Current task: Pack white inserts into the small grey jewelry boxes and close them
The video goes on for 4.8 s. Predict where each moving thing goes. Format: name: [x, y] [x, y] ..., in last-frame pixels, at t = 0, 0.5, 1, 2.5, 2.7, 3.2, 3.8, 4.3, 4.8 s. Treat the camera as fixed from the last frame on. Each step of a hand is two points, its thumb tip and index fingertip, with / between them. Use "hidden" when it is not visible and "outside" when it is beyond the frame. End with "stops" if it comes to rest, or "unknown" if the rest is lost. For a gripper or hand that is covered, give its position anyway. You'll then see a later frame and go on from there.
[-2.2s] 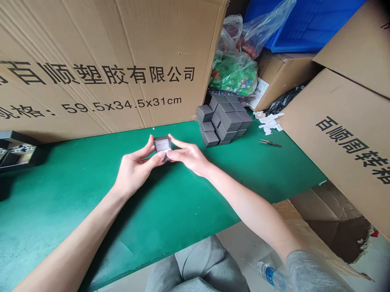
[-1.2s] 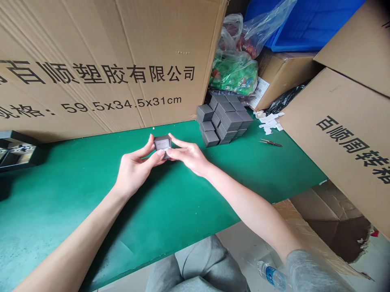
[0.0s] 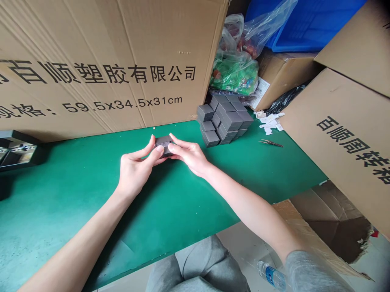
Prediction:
small grey jewelry box: [163, 146] [163, 145] [163, 146] [211, 126] stops
small grey jewelry box: hidden hidden hidden outside outside outside outside outside [55, 175]
left hand: [164, 148]/[158, 138] [163, 149]/[157, 139] [164, 151]/[156, 136] [166, 157]/[169, 155] [165, 159]/[171, 157] [162, 155]/[166, 162] [162, 155]/[166, 166] [149, 148]/[155, 159] [158, 153]/[165, 163]
right hand: [168, 146]/[166, 134] [168, 145]/[166, 135] [168, 150]/[164, 135] [209, 131]/[201, 126] [202, 133]/[201, 124] [180, 148]/[169, 141] outside outside [49, 209]/[33, 213]

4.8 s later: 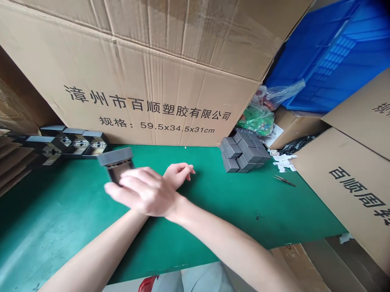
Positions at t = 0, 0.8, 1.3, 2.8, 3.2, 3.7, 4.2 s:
small grey jewelry box: [119, 167] [194, 168] [186, 161] [178, 164] [180, 162] [182, 162] [183, 161]
thin white liner insert: hidden hidden hidden [274, 155] [280, 166] [278, 169] [208, 170]
square white pad insert: hidden hidden hidden hidden hidden [275, 171] [204, 175]
left hand: [193, 166]/[194, 176] [190, 157]/[196, 162] [186, 151]/[192, 157] stops
right hand: [122, 190]/[110, 191] [194, 180]/[186, 173] [272, 174]/[265, 170] [273, 158]/[276, 157] [276, 168]/[276, 162] [279, 169]/[277, 160] [208, 163]/[202, 165]

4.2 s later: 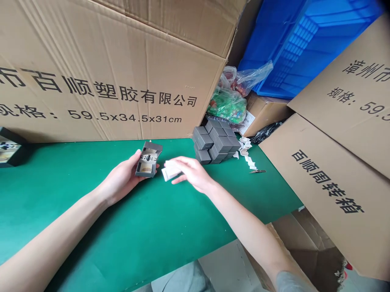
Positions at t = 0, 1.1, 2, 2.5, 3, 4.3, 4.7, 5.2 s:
thin white liner insert: [172, 169] [162, 156] [151, 164] [151, 163] [150, 166] stops
square white pad insert: [169, 174] [164, 159] [172, 161] stops
left hand: [142, 151]/[153, 155] [141, 152]/[153, 153] [144, 150]/[163, 162] [139, 148]/[163, 157] [139, 148]/[161, 157] [156, 165]/[159, 161] stops
right hand: [170, 162]/[165, 164] [165, 173]/[160, 163] [154, 180]/[147, 166] [150, 182]/[146, 167] [155, 177]/[149, 169] [155, 178]/[146, 163] stops

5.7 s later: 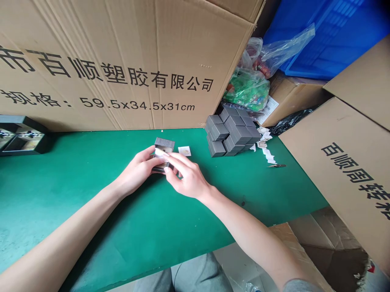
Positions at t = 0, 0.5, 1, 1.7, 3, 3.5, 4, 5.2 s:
left hand: [170, 158]/[171, 152] [170, 158]/[168, 154] [168, 161]/[172, 157] [169, 159]/[169, 157] [169, 162]/[171, 161] [169, 159]/[170, 157] [168, 156]/[169, 151] [169, 154]/[166, 151]
right hand: [168, 169]/[159, 153] [167, 169]/[160, 153] [161, 174]/[158, 160] [164, 170]/[160, 154] [161, 172]/[162, 153] [160, 173]/[165, 149] [161, 171]/[164, 159] [174, 163]/[170, 164]

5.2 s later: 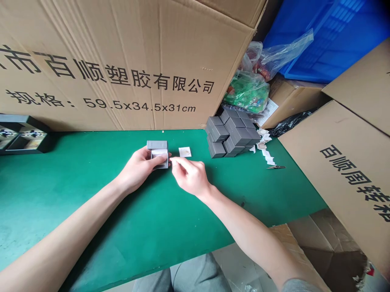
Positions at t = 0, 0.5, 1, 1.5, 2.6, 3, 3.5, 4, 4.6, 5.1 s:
thin white liner insert: [160, 155] [158, 156] [160, 154] [159, 154] [162, 162] [160, 164] [158, 161] [156, 163] [158, 162] [158, 156]
left hand: [170, 154]/[167, 152] [169, 155]/[164, 152] [168, 154]/[167, 150] [169, 152]/[164, 149] [169, 156]/[167, 154] [167, 156]/[164, 156] [164, 150]/[162, 151] [164, 153]/[161, 152] [166, 152]/[161, 153] [152, 138]/[162, 145]
right hand: [175, 163]/[170, 164] [174, 164]/[170, 166] [174, 164]/[170, 166] [176, 163]/[171, 164] [178, 160]/[173, 163] [178, 160]/[173, 163] [177, 160]/[172, 163] [177, 160]/[172, 164] [180, 158]/[174, 158] [182, 157]/[178, 152]

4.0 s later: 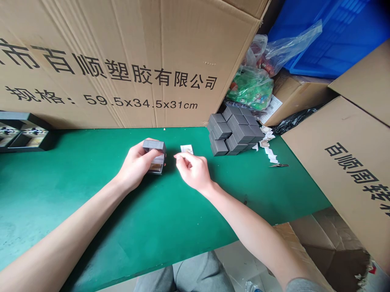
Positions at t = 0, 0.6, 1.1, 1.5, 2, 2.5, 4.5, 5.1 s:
small grey jewelry box: [155, 157] [156, 156] [159, 153] [160, 154] [161, 155] [162, 155] [167, 164] [167, 164]
thin white liner insert: [158, 161] [159, 160] [160, 153] [160, 154] [161, 155] [161, 156] [166, 167] [166, 168]
square white pad insert: [187, 150] [187, 150] [184, 151] [182, 151] [183, 150] [181, 150] [169, 157] [169, 157]
left hand: [165, 151]/[162, 150] [167, 150]/[163, 150] [154, 136]/[163, 142] [149, 134]/[163, 141] [153, 135]/[166, 144] [156, 136]/[169, 144] [175, 155]/[171, 161] [176, 159]/[171, 163]
right hand: [179, 158]/[174, 162] [182, 155]/[176, 156] [183, 154]/[179, 150] [186, 149]/[182, 147] [184, 151]/[182, 144] [184, 153]/[186, 140] [177, 158]/[175, 152] [176, 158]/[171, 148]

